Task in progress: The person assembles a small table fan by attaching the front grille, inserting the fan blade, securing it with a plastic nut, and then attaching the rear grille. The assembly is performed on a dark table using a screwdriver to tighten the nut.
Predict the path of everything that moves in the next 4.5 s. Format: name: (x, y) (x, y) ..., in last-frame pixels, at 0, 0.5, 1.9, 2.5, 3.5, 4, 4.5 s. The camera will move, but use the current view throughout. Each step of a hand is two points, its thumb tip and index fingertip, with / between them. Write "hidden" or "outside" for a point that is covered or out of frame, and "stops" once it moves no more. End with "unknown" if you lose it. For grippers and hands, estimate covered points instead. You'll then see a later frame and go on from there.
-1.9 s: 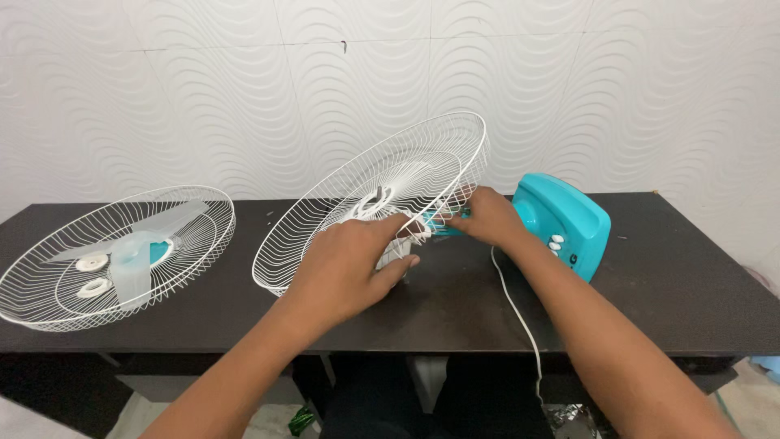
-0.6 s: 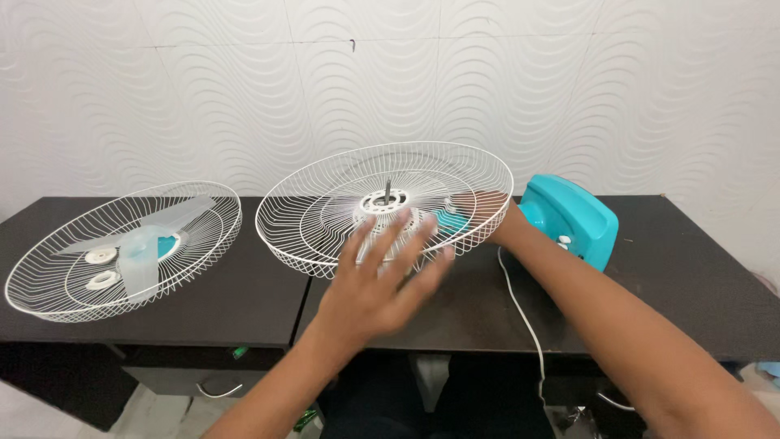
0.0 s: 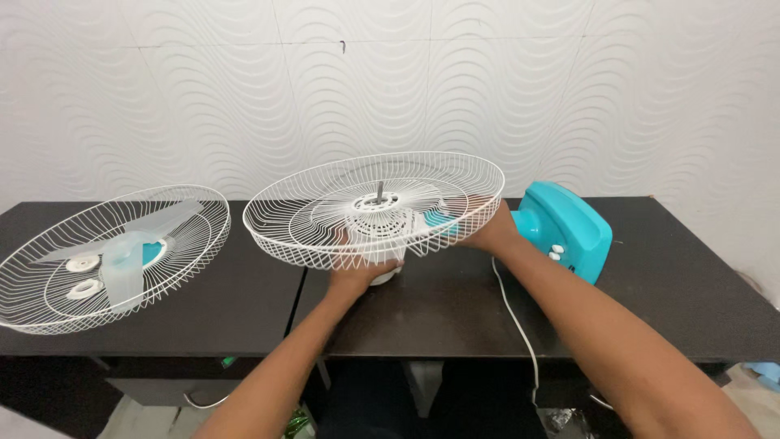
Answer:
teal table fan body with white motor: (517, 226) (484, 231) (494, 241) (492, 243) (495, 244) (492, 243) (502, 244)
white wire rear grille: (375, 202) (356, 167) (375, 217) stops
small green screwdriver: hidden hidden (489, 136) (477, 162) (444, 144) (419, 119) (387, 213)
left hand: (402, 253)/(352, 217) (386, 195)/(349, 147) (395, 269)/(371, 248) (394, 269)/(372, 252) (388, 269)/(371, 253) (389, 267)/(376, 252) (390, 262)/(381, 247)
right hand: (440, 234)/(447, 200) (424, 224)/(433, 194) (472, 135)/(486, 147) (483, 177)/(473, 164) (442, 152)/(436, 142) (406, 123)/(416, 136) (366, 251)/(386, 208)

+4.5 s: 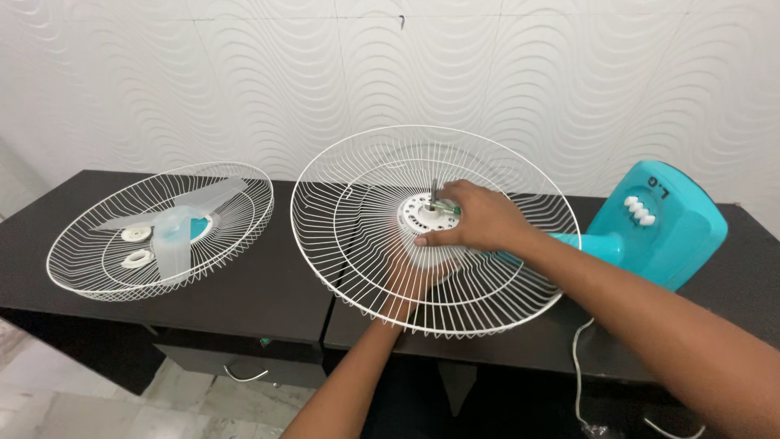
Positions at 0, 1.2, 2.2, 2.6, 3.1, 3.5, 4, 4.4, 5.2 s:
small green screwdriver: (444, 207) (418, 344) (471, 350) (477, 346) (455, 365) (495, 348) (505, 325) (487, 349) (456, 355)
left hand: (438, 258)/(428, 240) (442, 256)/(427, 230) (457, 270)/(413, 229) (457, 269)/(409, 228) (456, 272)/(411, 231) (457, 272)/(413, 231) (456, 268)/(412, 230) (461, 264)/(419, 223) (458, 268)/(411, 226)
right hand: (419, 250)/(441, 201) (443, 343)/(425, 319) (494, 337)/(488, 328) (504, 333)/(493, 318) (480, 347)/(478, 342) (513, 335)/(507, 323) (527, 322)/(499, 298) (513, 330)/(508, 326) (484, 337)/(481, 331)

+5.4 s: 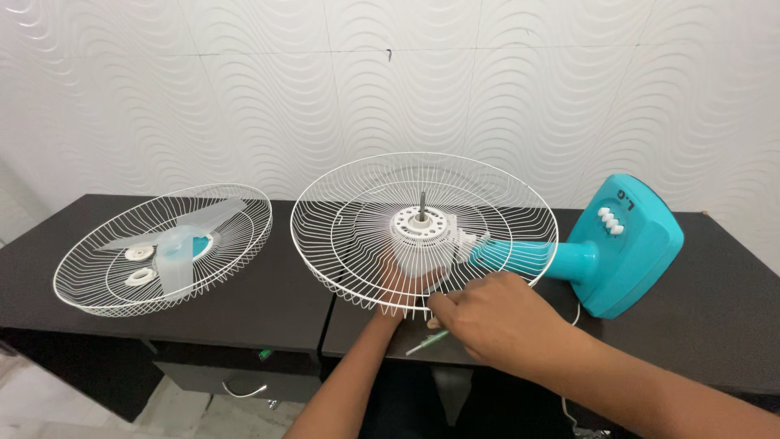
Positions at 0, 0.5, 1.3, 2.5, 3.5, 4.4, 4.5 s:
teal table fan body with white motor: (539, 259) (538, 262) (534, 260) (523, 260) stops
small green screwdriver: (428, 341) (416, 336) (458, 201) (445, 201) stops
left hand: (444, 273)/(401, 244) (443, 270)/(409, 238) (454, 271)/(415, 231) (315, 184)/(314, 175) (423, 225)/(416, 207) stops
right hand: (453, 325)/(452, 316) (433, 318)/(440, 307) (446, 237)/(441, 188) (449, 243)/(433, 205) (437, 242)/(444, 200) stops

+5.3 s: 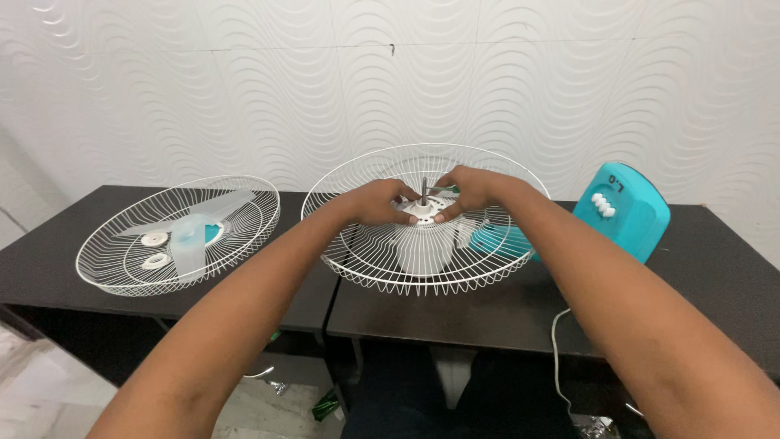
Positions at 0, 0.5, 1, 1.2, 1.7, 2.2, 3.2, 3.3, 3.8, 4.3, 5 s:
white wire front grille with translucent blade: (182, 234) (181, 235) (235, 240) (256, 243) stops
white plastic ring nut: (156, 261) (156, 261) (206, 268) (223, 271) (241, 268) (236, 257) (419, 140) (422, 152) (428, 199) stops
small green screwdriver: (446, 189) (445, 191) (442, 193) (443, 195) (447, 189) (457, 190) (481, 151) (477, 165) (451, 193) (450, 197) (443, 184)
left hand: (414, 224)/(417, 199) (276, 244)/(263, 233) (322, 257)/(327, 244) (309, 242)/(310, 232) (251, 279)/(247, 260) (239, 267)/(236, 253) (423, 157)/(423, 120) (422, 167)/(423, 134) (424, 209)/(423, 188) (424, 215)/(418, 202) (411, 225)/(417, 191)
right hand: (440, 227)/(438, 194) (441, 227)/(438, 194) (437, 228)/(434, 193) (437, 228)/(433, 194) (434, 209)/(436, 188) (443, 209)/(448, 187) (471, 150)/(465, 164) (469, 169)/(464, 182) (443, 223)/(441, 195) (443, 224)/(441, 197) (434, 218)/(431, 200)

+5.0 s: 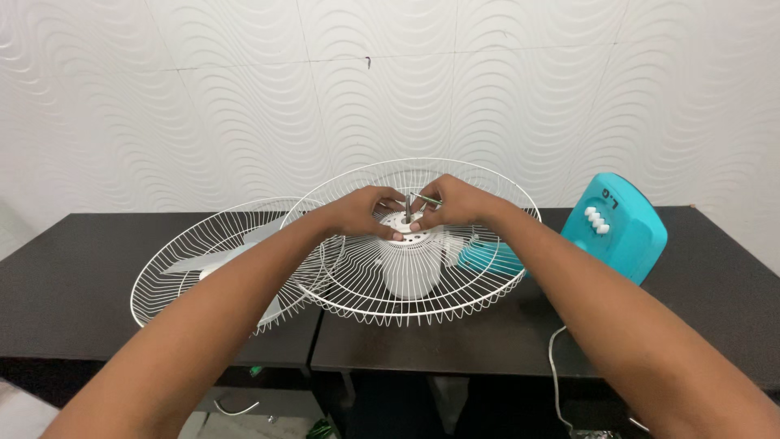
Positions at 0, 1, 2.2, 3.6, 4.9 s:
left hand: (397, 243)/(402, 206) (397, 229)/(404, 207) (395, 238)/(402, 209) (396, 236)/(400, 211) (396, 231)/(390, 224)
right hand: (420, 234)/(417, 215) (419, 229)/(426, 218) (419, 231)/(416, 210) (420, 231)/(418, 214) (416, 217)/(412, 209)

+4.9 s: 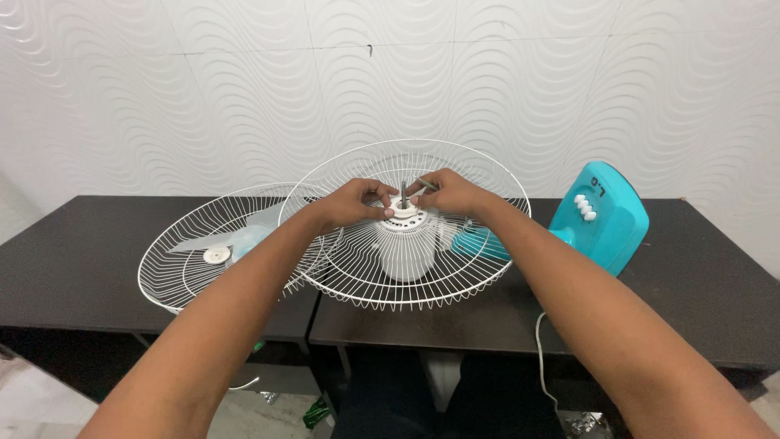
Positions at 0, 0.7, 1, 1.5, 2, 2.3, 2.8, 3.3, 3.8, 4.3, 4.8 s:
left hand: (393, 216)/(387, 210) (392, 223)/(393, 193) stops
right hand: (413, 203)/(409, 196) (408, 189)/(421, 205) (408, 184)/(418, 198) (408, 185)/(416, 199) (409, 184)/(415, 200) (409, 184)/(425, 210) (409, 183)/(423, 209) (410, 180)/(424, 204) (418, 186)/(415, 195) (414, 210)/(426, 210) (412, 201)/(429, 210)

